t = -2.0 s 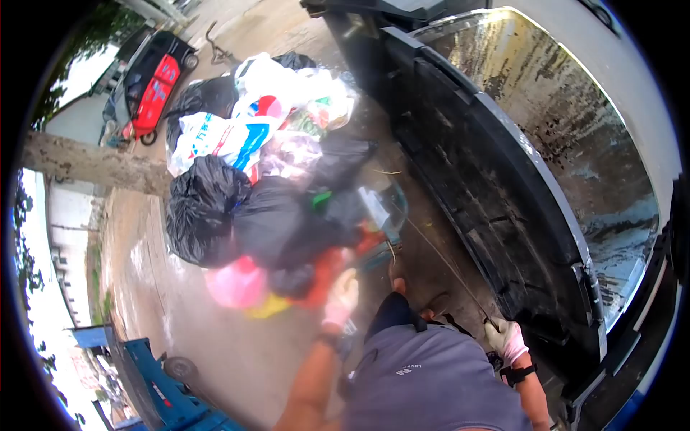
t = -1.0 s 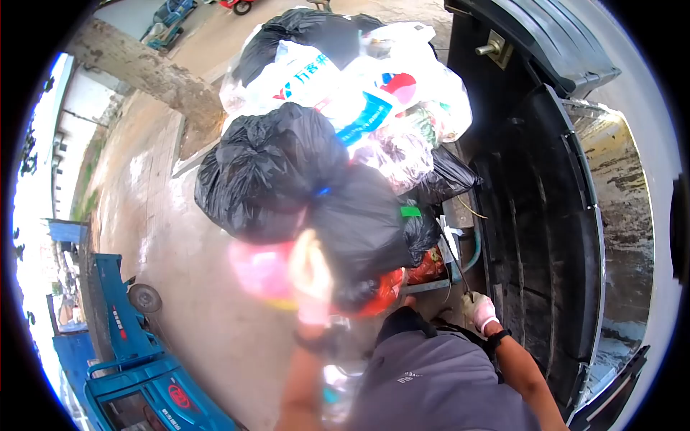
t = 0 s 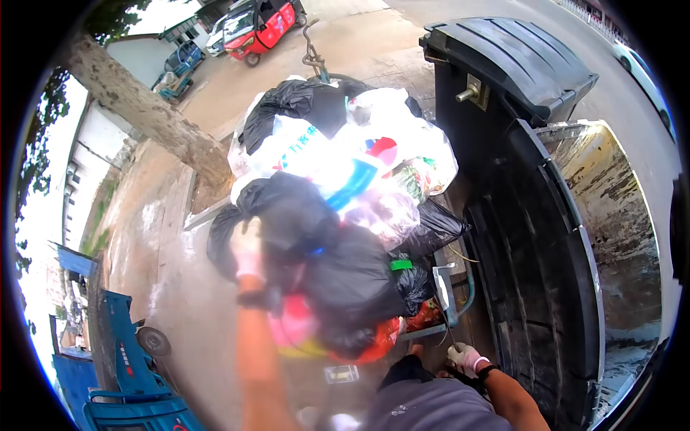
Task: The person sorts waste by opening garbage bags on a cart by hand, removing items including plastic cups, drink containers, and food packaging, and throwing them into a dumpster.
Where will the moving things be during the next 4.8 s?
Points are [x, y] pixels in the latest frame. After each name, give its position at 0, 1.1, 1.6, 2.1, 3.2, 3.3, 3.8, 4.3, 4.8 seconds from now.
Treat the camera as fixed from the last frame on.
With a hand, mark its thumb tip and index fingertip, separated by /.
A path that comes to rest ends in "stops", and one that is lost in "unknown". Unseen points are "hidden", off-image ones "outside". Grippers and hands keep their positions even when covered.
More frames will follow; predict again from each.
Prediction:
small black garbage bag: [285, 211] [382, 277] [447, 298] [433, 292] [431, 290] [432, 294] [434, 291] stops
thin metal tongs: [447, 326] [456, 366] stops
left hand: [256, 219]/[250, 220] [308, 250]/[337, 229] [435, 288]/[433, 282] [431, 316]/[431, 305] [413, 314]/[416, 310] [399, 312]/[400, 306] [423, 312]/[421, 308] [417, 316]/[419, 308] [416, 308]/[416, 307]
right hand: [447, 351]/[448, 351] [487, 348]/[492, 326] [485, 345]/[487, 327] [452, 307]/[450, 292] [451, 308]/[451, 303] [461, 301]/[460, 294] [457, 303]/[458, 296] [444, 307]/[442, 302] [446, 310]/[443, 302]

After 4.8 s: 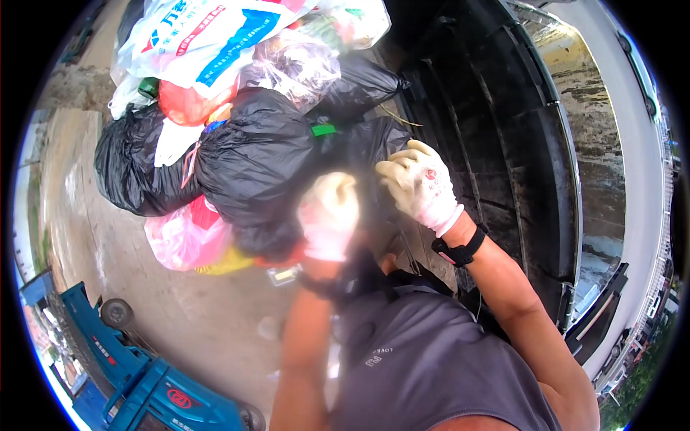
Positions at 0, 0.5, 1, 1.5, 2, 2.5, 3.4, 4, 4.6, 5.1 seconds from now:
small black garbage bag: [364, 153] [373, 150] [370, 161] [374, 151] [360, 159] [360, 155] [363, 141] [345, 132] [366, 124] [379, 123]
left hand: [346, 183]/[346, 181] [356, 181]/[356, 169] [331, 182]/[333, 165] [349, 201]/[353, 191] [338, 206]/[345, 198] [319, 222]/[324, 213] [403, 207]/[392, 208] [366, 203]/[358, 196] [405, 165]/[395, 169] [397, 152]/[386, 150]
right hand: [390, 183]/[384, 171] [389, 186]/[385, 180] [401, 203]/[404, 195] [382, 175]/[389, 170] [395, 135]/[396, 140] [395, 137]/[395, 132] [400, 115]/[402, 106] [407, 109]/[399, 94] [382, 113]/[389, 112] [407, 121]/[406, 111]

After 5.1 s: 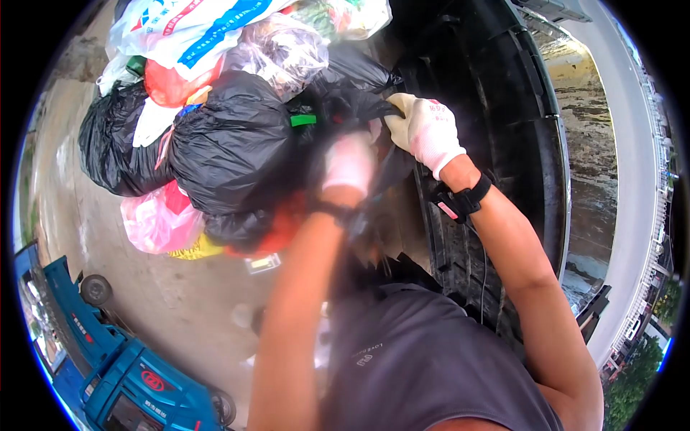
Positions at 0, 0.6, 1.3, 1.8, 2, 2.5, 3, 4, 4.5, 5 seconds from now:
small black garbage bag: [354, 116] [335, 145] [337, 141] [338, 151] stops
clear plastic cup with pink rim: hidden [384, 177] [373, 176] [364, 178] [369, 180] [368, 180] [358, 172] [451, 204] [600, 273] [593, 277]
red straw: hidden [333, 177] [333, 177] [333, 177] [333, 177] [333, 175] [247, 245] [492, 291] hidden hidden
left hand: [377, 149]/[367, 146] [363, 197]/[369, 182] [360, 201]/[364, 188] [332, 203]/[342, 189] [298, 183]/[295, 168] [344, 170]/[337, 162] [216, 215]/[216, 197] [422, 250]/[421, 241] [653, 177]/[647, 121] [533, 175]/[518, 134]
right hand: [389, 118]/[390, 106] [362, 139]/[349, 117] [370, 192]/[369, 149] [354, 192]/[360, 144] [358, 194]/[367, 146] [357, 196]/[363, 147] [351, 193]/[370, 136] [460, 270]/[456, 198] [600, 295]/[610, 268] [594, 286]/[591, 282]

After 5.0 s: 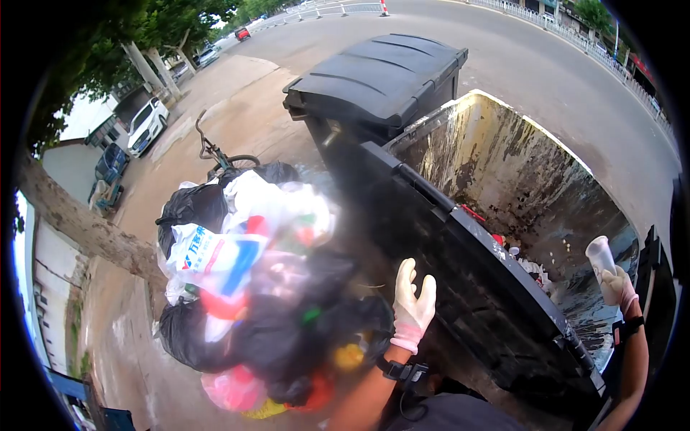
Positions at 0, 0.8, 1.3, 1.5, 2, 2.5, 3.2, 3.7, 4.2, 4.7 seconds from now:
small black garbage bag: [356, 325] [356, 325] [356, 325] [356, 325] [356, 325] [355, 323] [347, 319] [342, 317] [350, 315] [344, 313]
clear plastic cup with pink rim: [603, 264] [579, 313] [525, 282] [487, 329] [365, 378] [307, 430] hidden hidden hidden hidden
left hand: [430, 280]/[410, 262] [387, 298]/[372, 284] [428, 329]/[423, 298] [429, 357]/[428, 328] [364, 399]/[361, 389] outside/[310, 427] [353, 350]/[348, 337] [357, 313]/[360, 310] [365, 319]/[369, 318] [352, 303]/[359, 307]
right hand: [604, 272]/[601, 272] [582, 325]/[586, 322] [528, 307]/[538, 267] [477, 334]/[485, 296] [404, 371]/[386, 350] [374, 327]/[374, 310] [364, 310]/[364, 303] [364, 304]/[365, 295] [383, 309]/[382, 295] [378, 311]/[376, 298]

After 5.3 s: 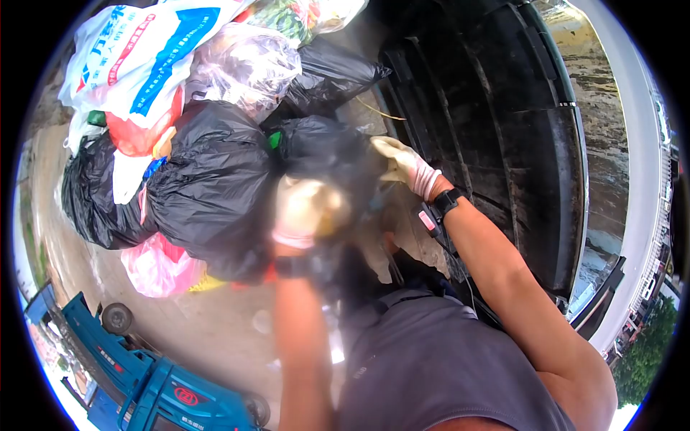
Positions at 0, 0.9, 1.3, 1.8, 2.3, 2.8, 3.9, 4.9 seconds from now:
small black garbage bag: [334, 159] [339, 169] [345, 165] [326, 172] [315, 179] [326, 156] [319, 169] [328, 161]
shiny pale drink container: [332, 210] [336, 206] [320, 253] [355, 388] stops
crumpled clear plastic bag: hidden hidden hidden [341, 210] [341, 210] [337, 196] [367, 200] [371, 177]
left hand: [319, 180]/[328, 177] [349, 211]/[333, 205] [302, 296]/[285, 266] [281, 338]/[270, 327] [298, 292]/[283, 283] [298, 234]/[300, 238] [341, 232]/[331, 216] [349, 239]/[343, 227]
right hand: [375, 144]/[370, 142] [385, 149]/[362, 148] [375, 182]/[365, 163] [405, 148]/[410, 129] [361, 202]/[348, 196] [341, 198]/[341, 184] [405, 182]/[391, 180] [423, 149]/[410, 139]

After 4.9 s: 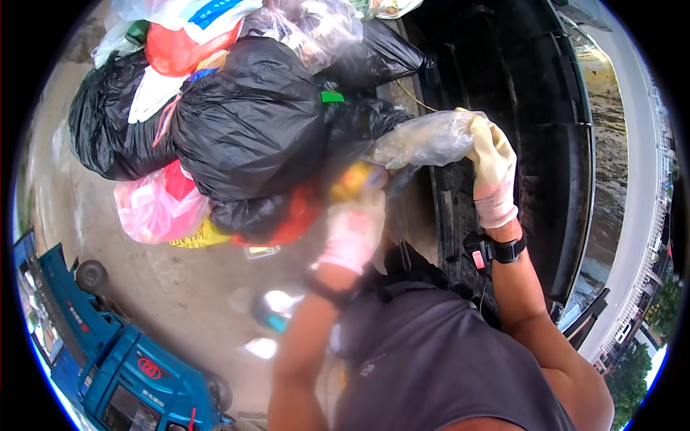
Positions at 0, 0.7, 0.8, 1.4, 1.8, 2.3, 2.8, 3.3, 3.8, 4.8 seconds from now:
crumpled clear plastic bag: [424, 140] [427, 165] stops
lavender drink can: [374, 177] [374, 177] [374, 177] [357, 182] [358, 183] [359, 184] [362, 209] [363, 225] [541, 214] [617, 223]
left hand: [371, 210]/[366, 198] [350, 202]/[341, 196] [350, 202]/[338, 198] [338, 194]/[338, 174] [334, 196]/[334, 177] [334, 189]/[330, 180] [377, 228]/[343, 183] [394, 240]/[352, 191] [515, 239]/[506, 181] [388, 221]/[386, 208]
right hand: [476, 123]/[464, 115] [381, 199]/[372, 182] [383, 205]/[374, 189] [373, 184]/[363, 168] [355, 174]/[356, 168] [362, 195]/[361, 165] [361, 228]/[362, 179] [385, 257]/[369, 190] [499, 238]/[532, 184] [615, 223]/[624, 218]

